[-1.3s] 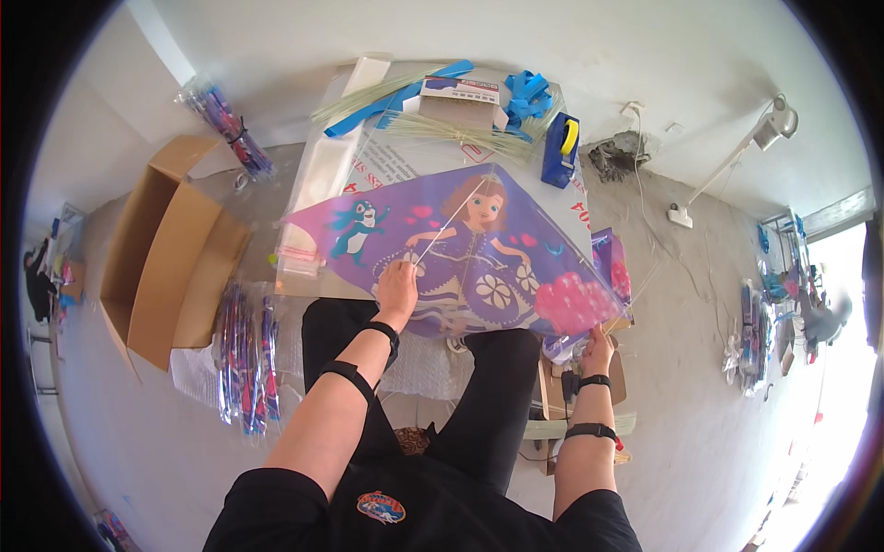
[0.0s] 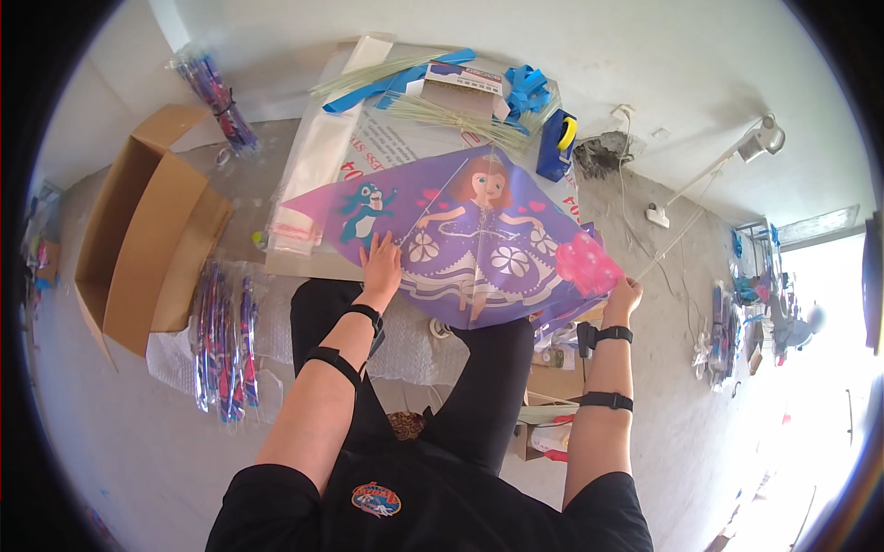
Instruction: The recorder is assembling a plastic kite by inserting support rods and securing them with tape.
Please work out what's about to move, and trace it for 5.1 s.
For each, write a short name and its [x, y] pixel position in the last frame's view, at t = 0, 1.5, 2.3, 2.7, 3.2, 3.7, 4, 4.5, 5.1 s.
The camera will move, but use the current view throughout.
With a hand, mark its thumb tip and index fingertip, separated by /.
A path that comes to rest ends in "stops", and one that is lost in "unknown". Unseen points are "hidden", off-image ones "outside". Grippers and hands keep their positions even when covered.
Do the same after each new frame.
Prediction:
purple princess kite: [463, 241] [451, 227] [476, 165] [494, 199] [485, 240] [460, 222] [462, 228] [459, 223] [462, 237]
thin white rod with connector: [434, 201] [422, 191] hidden hidden [412, 182] [429, 148] [460, 213] [457, 200] [454, 233]
thin white rod with connector: [666, 251] [469, 181] [589, 170] [562, 220] [558, 225] [527, 210] [540, 222] [560, 220] [499, 274]
left hand: [397, 254]/[394, 248] [394, 255]/[395, 258] [356, 226]/[364, 216] [377, 226]/[391, 224] [407, 223]/[417, 226] [405, 222]/[408, 228] [412, 240]/[409, 247] [407, 229]/[409, 224] [396, 255]/[397, 254]
right hand: [620, 272]/[621, 274] [475, 250]/[482, 250] [527, 199]/[530, 195] [515, 261]/[513, 257] [518, 286]/[514, 281] [496, 273]/[494, 267] [512, 272]/[513, 271] [547, 210]/[531, 208] [510, 219]/[510, 217]

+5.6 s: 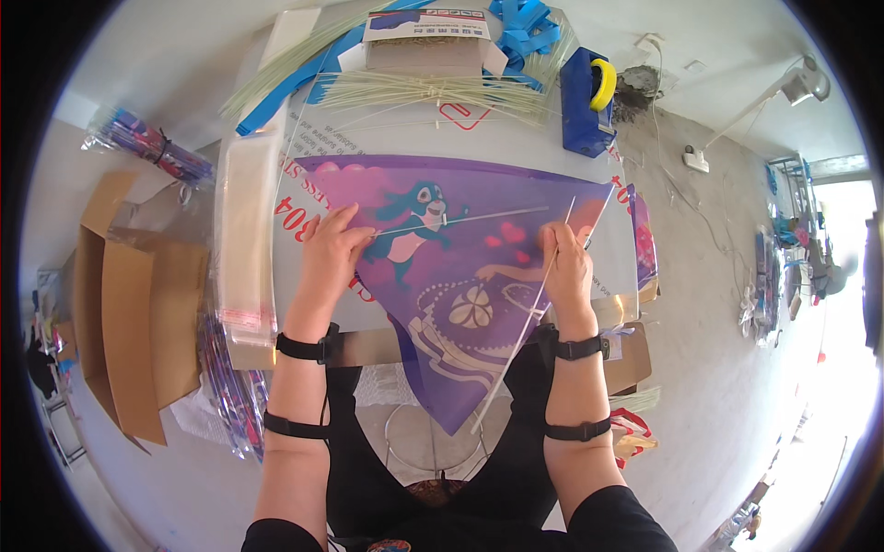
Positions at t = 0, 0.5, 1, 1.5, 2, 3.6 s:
thin white rod with connector: [445, 222] [440, 200] [438, 198] [444, 203] [447, 199] [442, 187]
thin white rod with connector: [533, 310] [541, 267] [543, 262] [557, 268] [554, 268] [537, 271]
left hand: [362, 238]/[366, 230] [359, 203]/[363, 192] [402, 234]/[415, 212] [423, 248]/[433, 221] [431, 228]/[445, 202] unknown
right hand: [547, 230]/[548, 232] [546, 200]/[545, 199] [556, 200]/[557, 204] [572, 201]/[567, 202] [564, 202]/[562, 205] [561, 203]/[557, 200]

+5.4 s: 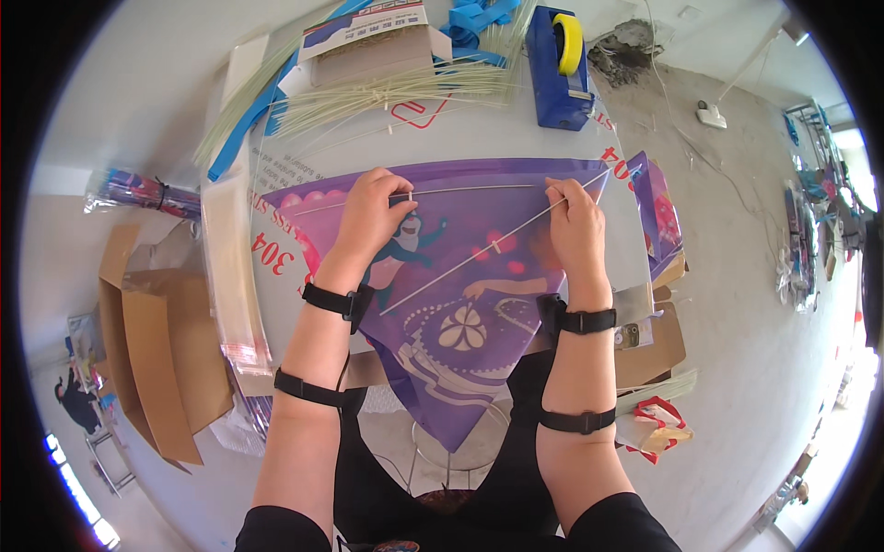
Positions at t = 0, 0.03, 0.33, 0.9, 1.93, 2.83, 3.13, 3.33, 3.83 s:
thin white rod with connector: [495, 246] [496, 247] [495, 258] [500, 260] [486, 282] [491, 282] stops
left hand: [411, 206]/[406, 190] [411, 206]/[406, 190] [411, 205]/[406, 189] [378, 225]/[375, 200] [367, 264]/[356, 229] unknown
right hand: [551, 191]/[552, 186] [551, 192]/[552, 188] [546, 196]/[546, 195] [548, 198]/[549, 197] [523, 207]/[520, 195] [527, 208]/[523, 194] stops

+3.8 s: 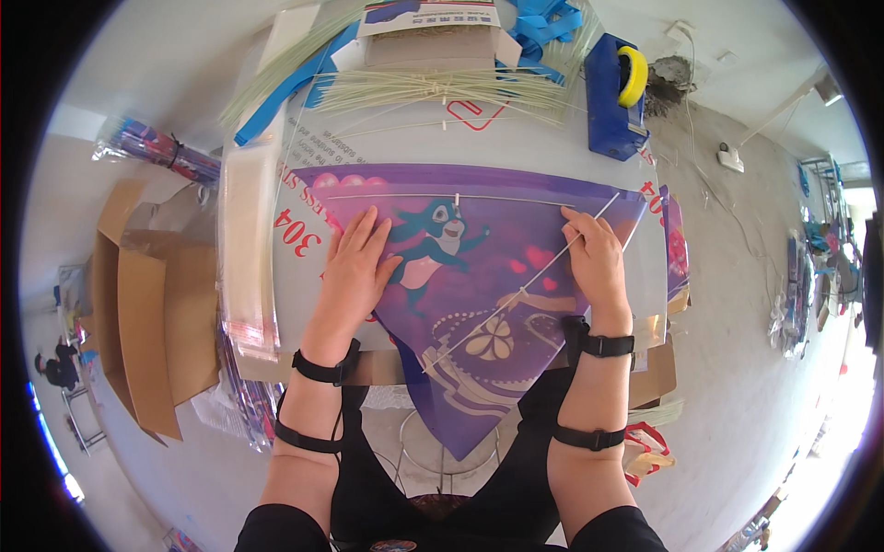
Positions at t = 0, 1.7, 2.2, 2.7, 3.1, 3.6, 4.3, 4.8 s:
thin white rod with connector: [522, 291] [526, 273] [525, 273] [528, 272] [522, 270] [496, 274] [508, 267] [507, 292]
left hand: [394, 257]/[385, 222] [345, 222]/[340, 203] [343, 221]/[339, 202] [337, 221]/[330, 196] [329, 221]/[323, 196] [318, 221]/[312, 198] [320, 221]/[318, 197] [362, 232]/[368, 210]
right hand: [570, 229]/[567, 211] [580, 224]/[582, 210] [578, 224]/[582, 209] [583, 224]/[584, 221] [581, 226]/[582, 216] [560, 228]/[559, 219] [552, 231]/[556, 222] [561, 236]/[562, 218]

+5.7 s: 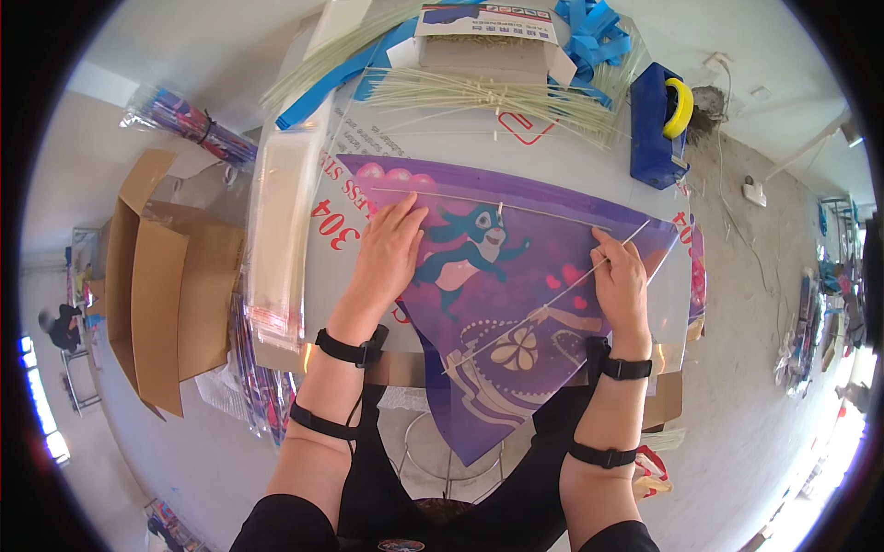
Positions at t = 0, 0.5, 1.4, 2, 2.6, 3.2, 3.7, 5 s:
thin white rod with connector: [544, 308] [538, 303] [536, 305] [537, 306] [542, 304] [543, 304] [557, 276] [621, 261]
left hand: [417, 233]/[422, 211] [411, 229]/[415, 208] [409, 234]/[415, 211] [407, 237]/[409, 218] [409, 240]/[408, 227] [402, 237]/[401, 222] [365, 210]/[365, 191] [596, 355]/[582, 347]
right hand: [597, 255]/[598, 231] [592, 251]/[594, 232] [591, 252]/[593, 234] [590, 251]/[589, 233] [593, 250]/[592, 229] [596, 250]/[595, 228] [624, 235]/[622, 226] [586, 301]/[581, 328]

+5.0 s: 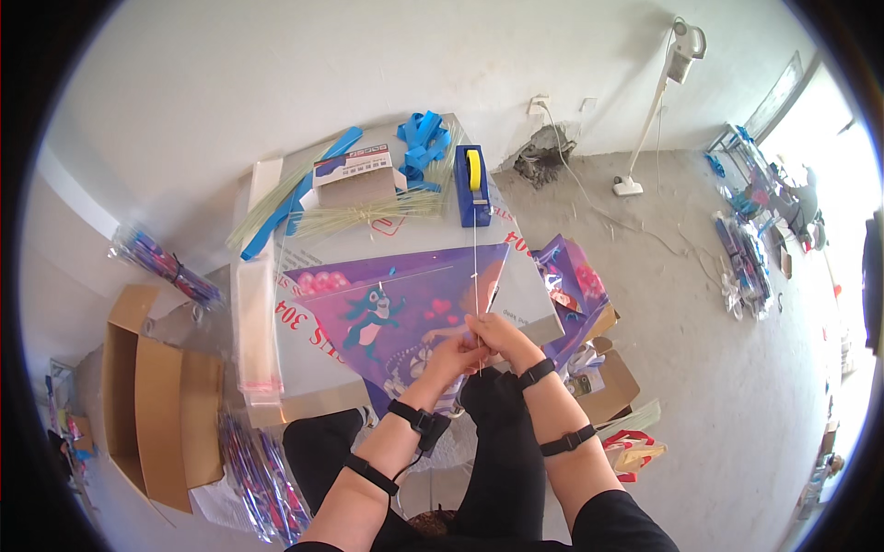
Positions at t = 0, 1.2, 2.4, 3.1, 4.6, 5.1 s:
thin white rod with connector: [477, 283] [483, 287] [446, 316] hidden hidden hidden
piece of clear tape: hidden [483, 205] [495, 370] [477, 367] [486, 376] [468, 372]
piece of clear tape: hidden hidden hidden hidden [471, 208] [406, 174]
left hand: [486, 350]/[479, 352] [488, 353]/[487, 354] [457, 352]/[457, 354] [397, 211]/[397, 210] [472, 209]/[465, 213] [400, 169]/[398, 167]
right hand: [464, 318]/[472, 339] [484, 198]/[488, 204] [502, 363]/[499, 366] [487, 368]/[488, 373] [489, 394]/[495, 399] [470, 378]/[475, 381]

